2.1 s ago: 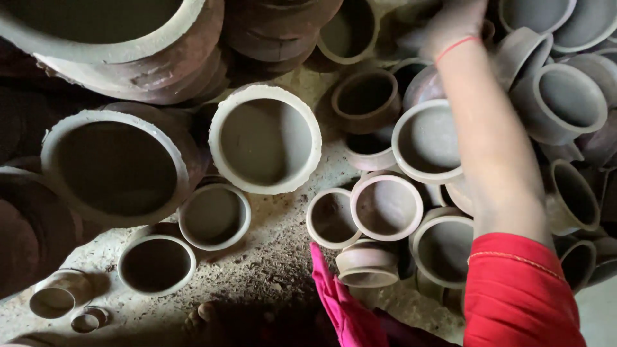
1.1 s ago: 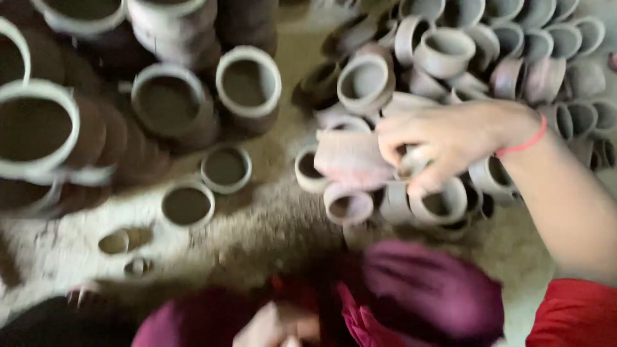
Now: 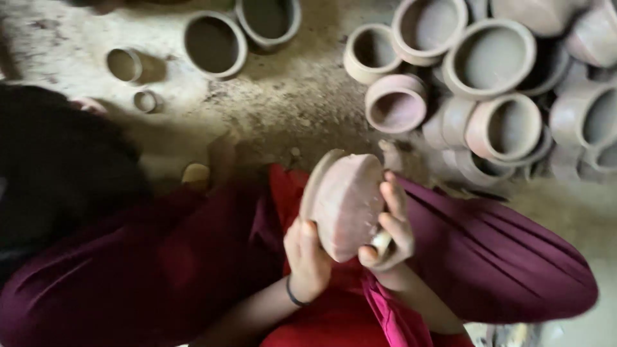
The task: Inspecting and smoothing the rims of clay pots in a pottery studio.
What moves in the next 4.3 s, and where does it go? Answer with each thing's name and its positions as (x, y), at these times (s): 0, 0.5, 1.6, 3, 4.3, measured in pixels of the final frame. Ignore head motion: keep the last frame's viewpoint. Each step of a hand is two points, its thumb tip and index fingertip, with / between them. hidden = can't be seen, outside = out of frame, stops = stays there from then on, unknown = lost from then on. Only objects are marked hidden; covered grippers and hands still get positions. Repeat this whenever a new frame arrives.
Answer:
pinkish clay pot: (341, 204) (362, 200) (366, 213) (307, 201) (323, 218)
small metal scraping ring: (382, 243) hidden hidden (379, 207) hidden
left hand: (307, 220)/(328, 200) (379, 250)/(361, 222) (388, 253)/(403, 229) (282, 200)/(312, 175) unknown
right hand: (360, 250)/(380, 214) (375, 181)/(374, 149) (358, 232)/(381, 189) (370, 211)/(376, 182) (342, 177)/(329, 155)

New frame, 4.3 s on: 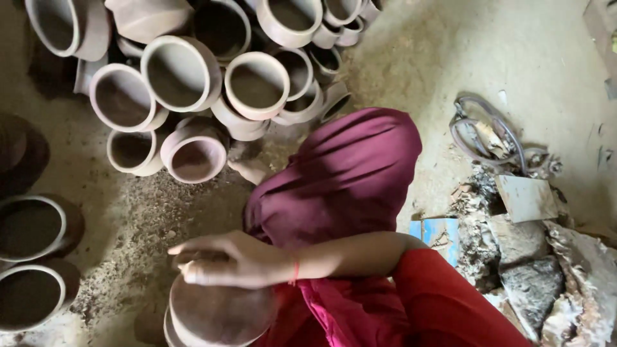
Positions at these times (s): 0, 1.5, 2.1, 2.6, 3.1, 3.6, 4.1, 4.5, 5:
pinkish clay pot: (220, 310) (248, 297) (189, 230) (209, 241) outside (61, 185) (166, 202) (177, 227) (188, 224)
small metal scraping ring: hidden hidden hidden hidden hidden hidden hidden (183, 214) (237, 267)
right hand: (196, 273)/(177, 263) (206, 272)/(181, 276) (187, 201)/(178, 219) (196, 207)/(195, 216) outside (15, 145)/(27, 145) (135, 183)/(143, 180) (178, 226)/(163, 198) (230, 262)/(217, 243)

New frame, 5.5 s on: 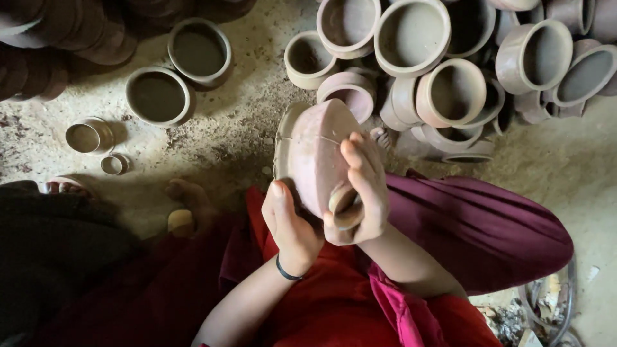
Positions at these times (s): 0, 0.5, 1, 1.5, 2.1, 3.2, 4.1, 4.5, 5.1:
pinkish clay pot: (320, 157) (323, 160) (323, 159) (324, 177) (331, 186) (335, 183) (332, 177) (329, 175) (321, 178)
small metal scraping ring: (346, 206) (341, 214) (393, 120) (372, 186) (363, 197) (347, 209) (343, 205) (336, 204) (355, 221)
left hand: (271, 186)/(299, 193) (274, 190)/(300, 171) (285, 187)/(279, 166) (281, 153)/(291, 179) (298, 166)/(306, 192) (308, 189)/(308, 214) (301, 187)/(301, 215) (290, 186)/(288, 216) (268, 169)/(276, 198)
right hand: (326, 214)/(356, 170) (322, 214)/(353, 176) (388, 136)/(371, 101) (369, 190)/(378, 133) (350, 214)/(351, 168) (326, 198)/(355, 165) (320, 202)/(350, 164) (312, 201)/(337, 163) (333, 221)/(362, 179)

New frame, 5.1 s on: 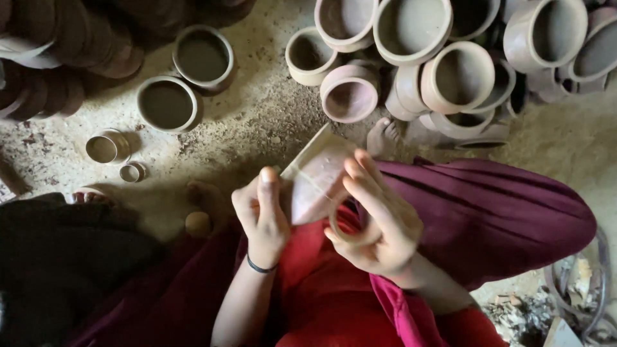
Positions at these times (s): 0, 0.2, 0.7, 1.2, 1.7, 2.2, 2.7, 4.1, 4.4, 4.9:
pinkish clay pot: (316, 179) (316, 180) (305, 177) (313, 166) (311, 171) (331, 181) (341, 177) (328, 172) (318, 168) (292, 163)
small metal scraping ring: (351, 222) (338, 216) (334, 221) (330, 219) (347, 149) (370, 166) (399, 188) (335, 203) (320, 195) (317, 191)
left hand: (263, 174)/(276, 201) (265, 177)/(273, 207) (245, 167)/(261, 200) (250, 171)/(283, 153) (266, 213)/(291, 172) (313, 233)/(318, 210) (325, 185)/(312, 207) (306, 191)/(301, 214) (290, 179)/(297, 202) (237, 155)/(250, 185)
right hand: (330, 222)/(355, 179) (320, 211)/(345, 172) (316, 213)/(336, 183) (316, 220)/(340, 186) (335, 157)/(339, 122) (355, 123)/(335, 115) (386, 199)/(410, 142) (315, 202)/(334, 166) (303, 197)/(316, 157) (303, 199)/(319, 151)

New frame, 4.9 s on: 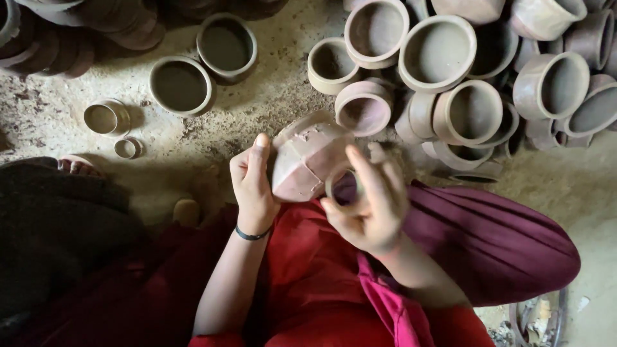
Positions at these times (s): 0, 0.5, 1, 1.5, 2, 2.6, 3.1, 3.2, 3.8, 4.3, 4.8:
pinkish clay pot: (310, 159) (303, 152) (284, 151) (311, 152) (309, 158) (302, 171) (300, 168) (303, 168) (318, 176) (308, 163) (336, 172)
small metal scraping ring: (345, 188) (310, 175) (316, 186) (324, 186) (337, 113) (333, 212) (338, 209) (339, 208) (355, 162) (327, 169) (354, 132)
left hand: (259, 140)/(264, 173) (260, 141)/(269, 171) (231, 135)/(258, 129) (266, 159)/(285, 147) (295, 177)/(298, 161) (248, 174)/(289, 149) (245, 163)/(287, 140) (248, 164)/(293, 143) (348, 223)/(350, 205) (282, 150)/(310, 134) (346, 219)/(347, 207)
right hand: (327, 194)/(356, 149) (291, 179)/(312, 139) (302, 190)/(316, 159) (301, 191)/(331, 160) (335, 114)/(328, 99) (319, 210)/(326, 183) (322, 206)/(326, 175) (325, 208)/(330, 177) (353, 167)/(344, 132) (322, 173)/(319, 135) (359, 133)/(346, 104)

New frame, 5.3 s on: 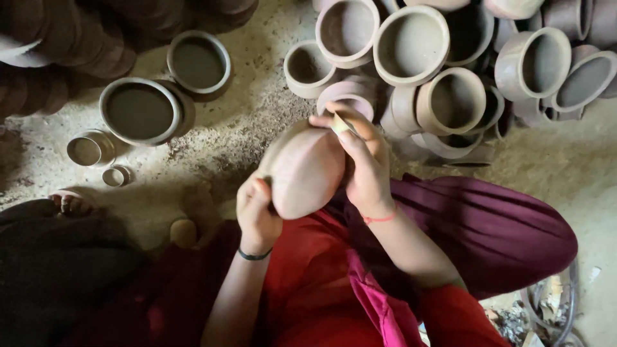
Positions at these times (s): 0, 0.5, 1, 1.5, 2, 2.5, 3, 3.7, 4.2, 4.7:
pinkish clay pot: (303, 170) (303, 176) (313, 186) (301, 161) (293, 169) (299, 171) (296, 183) (321, 190) (308, 162) (304, 179)
small metal scraping ring: (344, 127) (352, 165) (315, 197) (329, 194) (344, 161) (351, 181) (337, 182) (340, 145) (360, 116) (351, 213)
left hand: (268, 183)/(284, 162) (247, 164)/(279, 147) (280, 163)/(302, 158) (254, 160)/(284, 143) (245, 172)/(271, 150) (249, 171)/(279, 148) (251, 168)/(287, 150) (320, 183)/(323, 158) (321, 171)/(326, 179) (332, 257)/(317, 208)
right hand: (344, 130)/(330, 104) (350, 179)/(348, 128) (302, 213)/(282, 175) (326, 210)/(325, 166) (347, 163)/(337, 125) (347, 196)/(343, 144) (333, 213)/(323, 155) (355, 148)/(324, 137) (383, 129)/(350, 112) (327, 219)/(348, 185)

